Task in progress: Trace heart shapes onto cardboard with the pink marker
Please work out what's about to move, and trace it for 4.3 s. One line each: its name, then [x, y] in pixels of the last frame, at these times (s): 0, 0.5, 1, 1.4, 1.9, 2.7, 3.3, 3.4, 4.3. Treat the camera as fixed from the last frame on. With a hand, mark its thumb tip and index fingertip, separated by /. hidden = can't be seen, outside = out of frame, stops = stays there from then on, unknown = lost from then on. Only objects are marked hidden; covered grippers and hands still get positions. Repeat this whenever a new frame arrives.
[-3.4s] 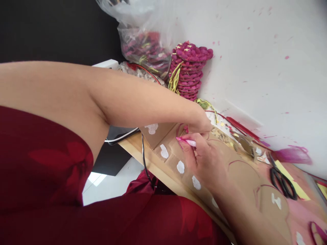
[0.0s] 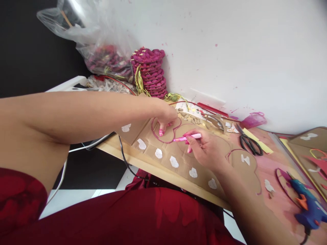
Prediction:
pink marker: [188, 137] [228, 163] [273, 203] [286, 210] [280, 204] [205, 159] [194, 154] [194, 152] [171, 138]
long cardboard sheet with heart outlines: [197, 165] [197, 165] [186, 147] [200, 155] [209, 160] stops
cardboard heart template: [165, 131] [165, 131] [165, 131] [165, 131] [165, 131] [165, 131] [176, 134] [176, 135] [155, 128]
left hand: [161, 135]/[165, 130] [160, 130]/[162, 125] [146, 106]/[136, 96] [161, 114]/[149, 112] [145, 121]/[147, 106] [168, 151]/[168, 127] [165, 152]/[168, 136] [163, 144]/[164, 127] [148, 135]/[143, 121]
right hand: [186, 137]/[185, 138] [241, 158]/[229, 157] [294, 206]/[275, 199] [310, 212]/[287, 205] [296, 203]/[281, 198] [221, 152]/[210, 158] [208, 144]/[199, 150] [207, 142]/[199, 148] [182, 127]/[175, 133]

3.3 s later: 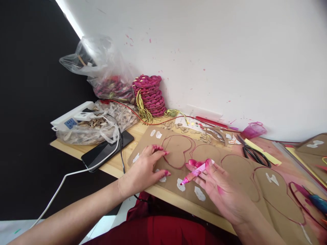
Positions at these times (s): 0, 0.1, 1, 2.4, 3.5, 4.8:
pink marker: [196, 172] [195, 170] [172, 156] [170, 154] [189, 144] [161, 150]
cardboard heart template: [178, 150] [178, 150] [156, 144] stops
left hand: [167, 170]/[169, 153] [165, 161]/[165, 144] [149, 153]/[144, 139] [150, 150]/[146, 134] [153, 154]/[148, 135] [149, 153]/[151, 139]
right hand: [208, 161]/[201, 167] [207, 158]/[200, 165] [180, 144]/[176, 150] [180, 142]/[176, 150] [197, 137]/[192, 142] [161, 163]/[152, 160]

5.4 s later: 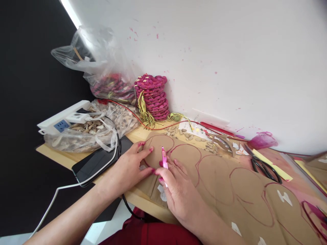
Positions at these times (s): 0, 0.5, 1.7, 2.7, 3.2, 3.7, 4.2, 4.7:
pink marker: [165, 163] [165, 163] [167, 161] [191, 157] [192, 156] [192, 157] [195, 157] [191, 149]
left hand: [150, 166]/[152, 148] [150, 166]/[151, 149] [153, 168]/[152, 150] [155, 168]/[156, 151] [154, 168]/[157, 152] [156, 169]/[158, 152] [157, 167]/[162, 154] [156, 165]/[162, 154]
right hand: [166, 181]/[156, 175] [165, 179]/[156, 175] [167, 175]/[157, 172] [186, 168]/[181, 160] [187, 167]/[182, 160] [186, 168]/[181, 160] [189, 166]/[184, 159] [187, 155]/[180, 151]

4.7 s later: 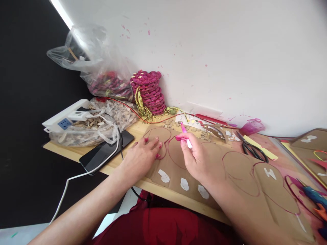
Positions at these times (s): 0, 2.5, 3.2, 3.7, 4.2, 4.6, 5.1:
pink marker: [185, 135] hidden hidden [228, 191] [210, 187] [202, 181] [212, 173]

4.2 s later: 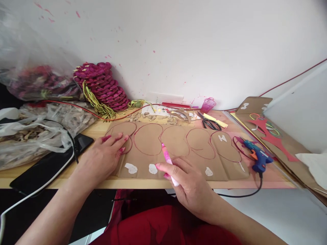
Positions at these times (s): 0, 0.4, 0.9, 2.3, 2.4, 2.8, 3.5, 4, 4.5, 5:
pink marker: [169, 162] [165, 159] [170, 149] [97, 117] [95, 118] [94, 121] [101, 116] [99, 116] [102, 114] [117, 110]
right hand: [171, 175]/[156, 168] [168, 174]/[154, 167] [170, 156]/[161, 147] [88, 112]/[98, 118] [87, 114]/[96, 119] [85, 116]/[95, 121] [95, 111]/[102, 115] [91, 112]/[100, 116] [95, 109]/[103, 113] [111, 104]/[117, 109]

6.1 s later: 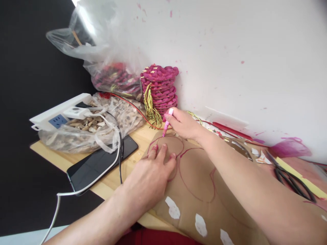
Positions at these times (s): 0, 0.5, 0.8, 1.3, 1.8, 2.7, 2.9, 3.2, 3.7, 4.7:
pink marker: [168, 122] [186, 127] [187, 127] [190, 129] [194, 136] [197, 141] [197, 144] [199, 143] [198, 141] [189, 157]
right hand: [164, 114]/[167, 121] [186, 119]/[187, 126] [186, 120]/[186, 126] [188, 123]/[189, 129] [193, 132]/[193, 136] [196, 137]/[195, 140] [195, 140]/[194, 144] [198, 138]/[197, 143] [198, 136]/[196, 140] [190, 152]/[188, 156]

